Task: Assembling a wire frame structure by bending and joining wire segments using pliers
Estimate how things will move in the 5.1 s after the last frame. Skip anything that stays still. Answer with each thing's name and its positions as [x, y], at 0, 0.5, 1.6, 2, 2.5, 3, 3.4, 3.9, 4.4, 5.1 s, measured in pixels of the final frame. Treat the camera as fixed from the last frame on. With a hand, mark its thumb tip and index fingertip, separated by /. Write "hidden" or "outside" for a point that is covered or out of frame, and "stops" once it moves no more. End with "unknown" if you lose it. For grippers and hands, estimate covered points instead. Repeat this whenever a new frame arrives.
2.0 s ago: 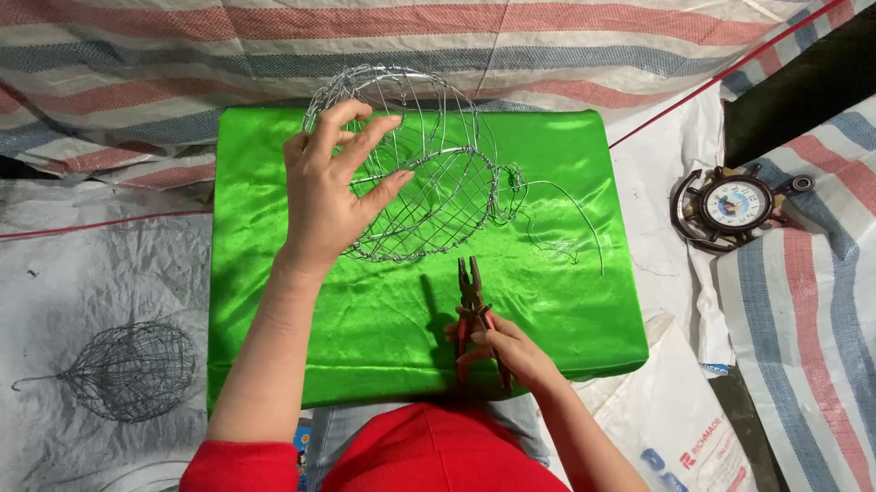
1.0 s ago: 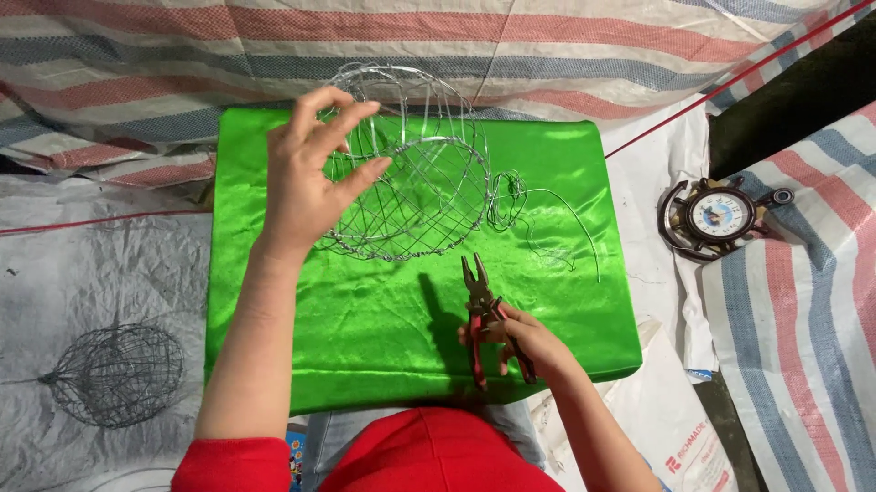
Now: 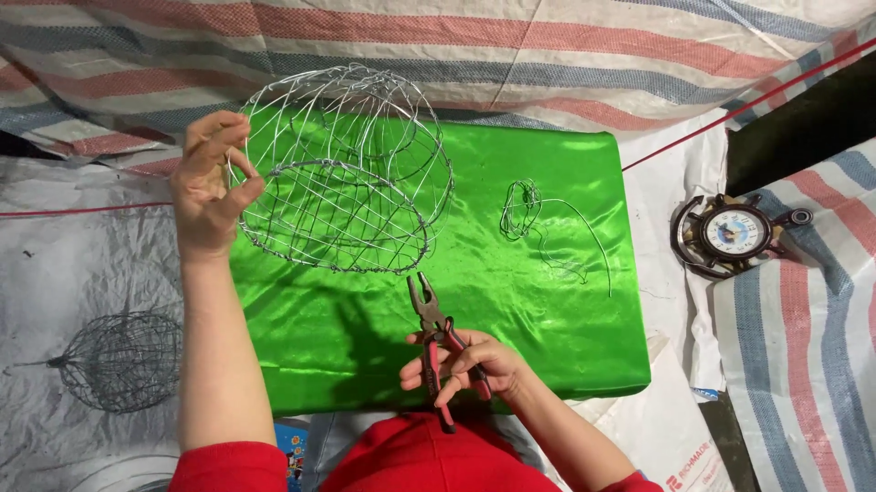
silver wire cage: [345, 169] [321, 175] [334, 180] [345, 183] [355, 185] [362, 187] [360, 186] [361, 185] [367, 182] [367, 182]
red-handled pliers: [438, 338] [425, 341] [434, 332] [438, 333] [457, 349] [486, 313] [483, 299] [479, 292] stops
left hand: [261, 177]/[245, 136] [226, 185]/[216, 144] [273, 175]/[257, 163] [311, 186]/[285, 165] [326, 189]/[327, 172] [335, 193]/[334, 176] [332, 189]/[331, 175] [339, 182]/[332, 174] stops
right hand: [457, 376]/[411, 345] [445, 379]/[396, 352] [457, 365]/[409, 340] [462, 367]/[417, 344] [464, 384]/[431, 361] [495, 331]/[490, 293] [500, 314]/[489, 275] [489, 301]/[477, 268] [489, 296]/[478, 274] [475, 299]/[472, 265]

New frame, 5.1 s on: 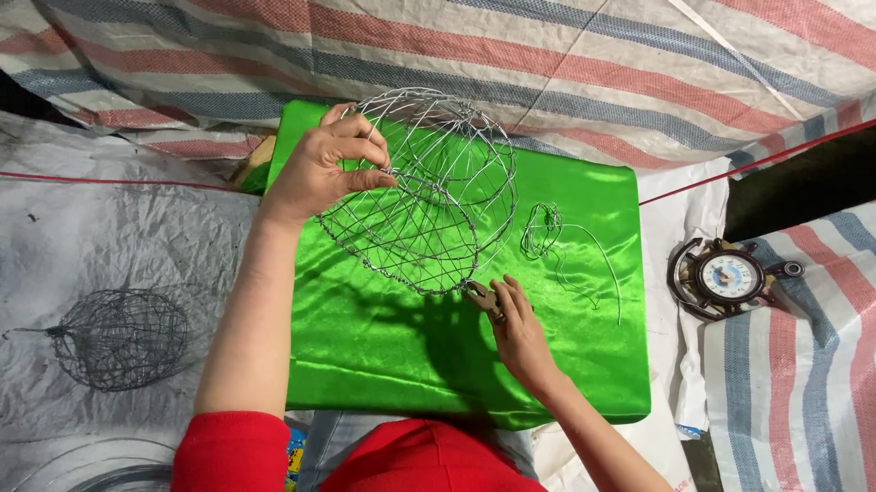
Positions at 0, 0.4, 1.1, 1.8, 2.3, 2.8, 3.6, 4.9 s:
silver wire cage: [418, 190] [417, 191] [416, 195] [416, 204] [432, 196] [438, 201] [429, 205] [441, 204]
red-handled pliers: [493, 306] [490, 304] [481, 307] [492, 327] [503, 350] [513, 339] [518, 331] [513, 315]
left hand: [394, 184]/[386, 177] [396, 183]/[389, 178] [394, 181]/[392, 175] [389, 186]/[385, 180] [398, 178]/[385, 172] [416, 200]/[400, 197] [402, 202]/[388, 195] [433, 217]/[419, 219]
right hand: [491, 315]/[494, 280] [497, 311]/[492, 279] [488, 301]/[478, 288] [498, 330]/[491, 295] [492, 365]/[486, 342] [496, 360]/[494, 332] [504, 353]/[509, 314] [505, 330]/[510, 312]

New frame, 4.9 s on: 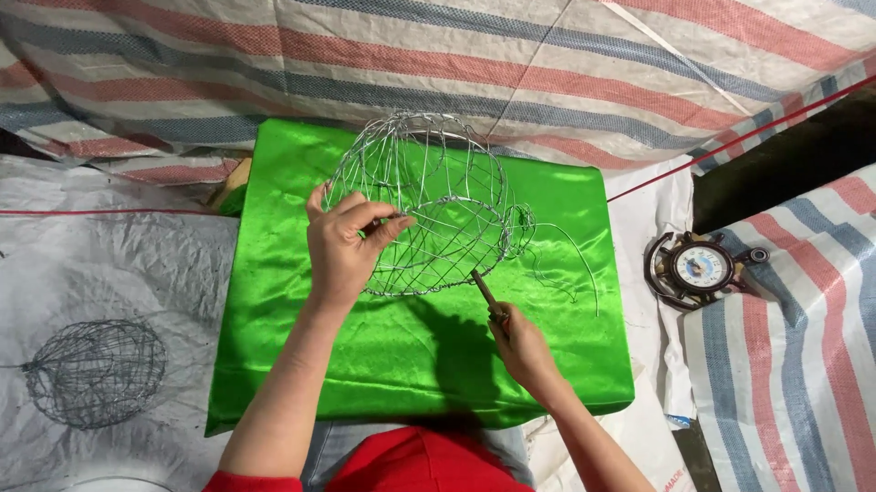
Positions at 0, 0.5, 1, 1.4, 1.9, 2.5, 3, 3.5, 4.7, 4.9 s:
red-handled pliers: [497, 312] [511, 319] [511, 314] [500, 307] [498, 310] [496, 307] [499, 317] [495, 309] [510, 325] [512, 320]
left hand: [411, 216]/[397, 219] [401, 210]/[389, 221] [372, 195]/[363, 204] [360, 187]/[356, 197] [350, 184]/[346, 194] [344, 181]/[342, 192] [343, 186]/[341, 199] [341, 190]/[337, 200] [357, 205]/[355, 205] [358, 199]/[354, 202]
right hand: [490, 326]/[494, 309] [505, 342]/[507, 308] [504, 328]/[505, 289] [494, 313]/[493, 286] [492, 318]/[489, 286] [486, 306]/[489, 294] [493, 321]/[489, 292] [491, 308]/[488, 289] [503, 340]/[504, 309] [504, 332]/[507, 302]

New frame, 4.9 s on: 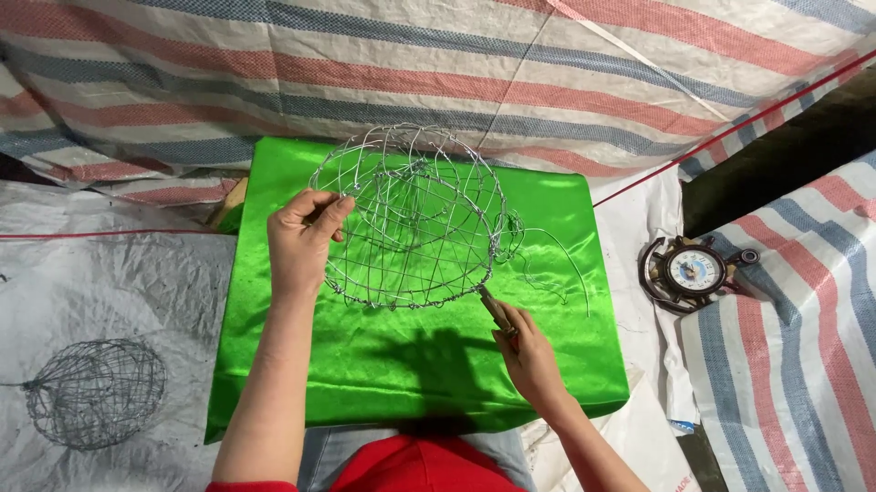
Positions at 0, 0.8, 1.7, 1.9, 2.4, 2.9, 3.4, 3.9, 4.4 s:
silver wire cage: [407, 216] [399, 213] [426, 226] [428, 226] [440, 236] [466, 234] [469, 232] [455, 233] [442, 217]
red-handled pliers: [502, 320] [502, 311] [512, 334] [523, 331] [521, 332] [526, 344] [531, 342] [526, 337] [494, 364]
left hand: [350, 205]/[346, 208] [336, 200]/[336, 209] [381, 225]/[376, 222] [381, 224]/[376, 221] [420, 243]/[408, 242] [490, 281]/[475, 282] [474, 271]/[463, 271] [447, 247]/[434, 250] [420, 229]/[406, 231]
right hand: [495, 332]/[497, 303] [495, 317]/[496, 288] [509, 353]/[511, 321] [517, 348]/[523, 317] [518, 350]/[522, 326] [527, 362]/[530, 340] [524, 368]/[531, 334] [514, 359]/[520, 324] [485, 384]/[477, 367]

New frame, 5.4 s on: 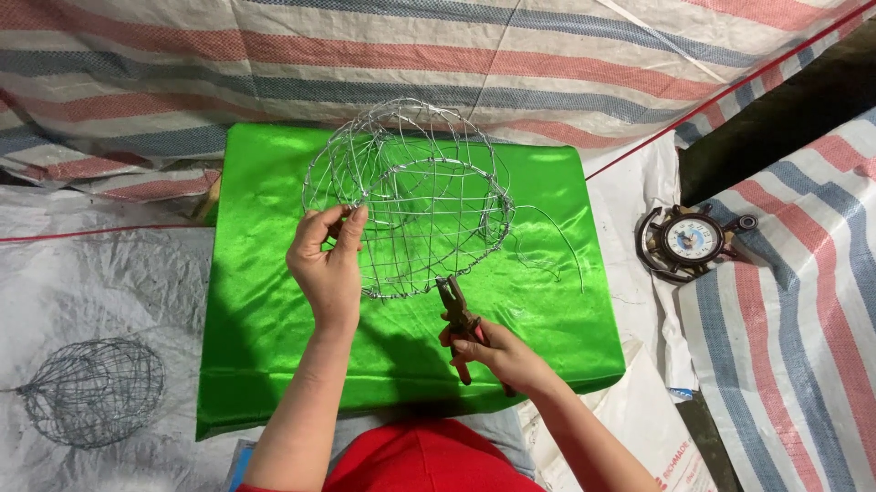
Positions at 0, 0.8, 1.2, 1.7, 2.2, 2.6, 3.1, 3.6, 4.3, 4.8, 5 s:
silver wire cage: [407, 200] [412, 200] [430, 186] [427, 199] [410, 181] [372, 159] [348, 165] [387, 166] [357, 170] [365, 160] [351, 143]
red-handled pliers: [465, 329] [470, 317] [488, 296] [502, 340] [498, 347] [501, 343] [504, 282] [521, 304] [492, 294] [490, 295] [487, 300]
left hand: [365, 209]/[359, 213] [373, 216]/[365, 218] [425, 223]/[416, 226] [370, 216]/[374, 221] [301, 205]/[318, 208] [263, 207]/[277, 215] [257, 207]/[266, 219] [317, 234]/[316, 240] [313, 221]/[307, 223] [374, 223]/[353, 222] [408, 272]/[412, 274]
right hand: [452, 342]/[448, 335] [461, 333]/[468, 330] [489, 311]/[495, 297] [490, 364]/[483, 336] [488, 372]/[476, 335] [487, 364]/[477, 325] [498, 295]/[511, 267] [450, 277]/[450, 255] [482, 294]/[485, 268] [495, 318]/[521, 278] [534, 270]/[532, 234]

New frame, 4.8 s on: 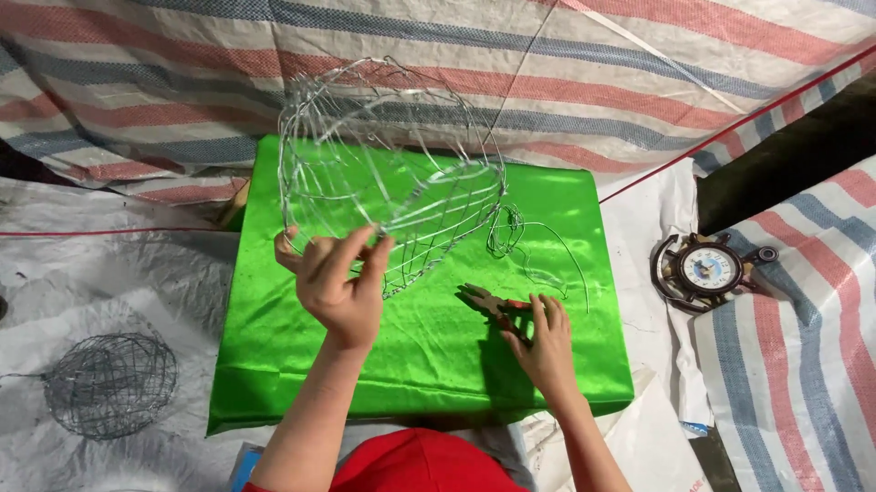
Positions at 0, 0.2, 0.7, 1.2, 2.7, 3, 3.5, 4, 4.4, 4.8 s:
silver wire cage: [389, 171] [377, 155] [415, 210] [386, 256] [384, 248] [410, 251] [419, 206] [418, 215] [426, 221] [427, 217]
left hand: [393, 231]/[373, 228] [422, 279]/[426, 281] [424, 338]/[391, 353] [350, 331]/[284, 259] [289, 207]/[294, 173] [295, 236]/[337, 225] [399, 276]/[363, 261] [343, 275]/[319, 242] [414, 246]/[374, 157] [404, 239]/[367, 164]
right hand: [505, 334]/[532, 295] [545, 286]/[545, 252] [488, 230]/[490, 199] [456, 307]/[469, 261] [423, 214]/[432, 157] [481, 225]/[467, 159] [443, 152]/[447, 98] [472, 163]/[499, 95] [439, 223]/[487, 137] [466, 231]/[513, 156]

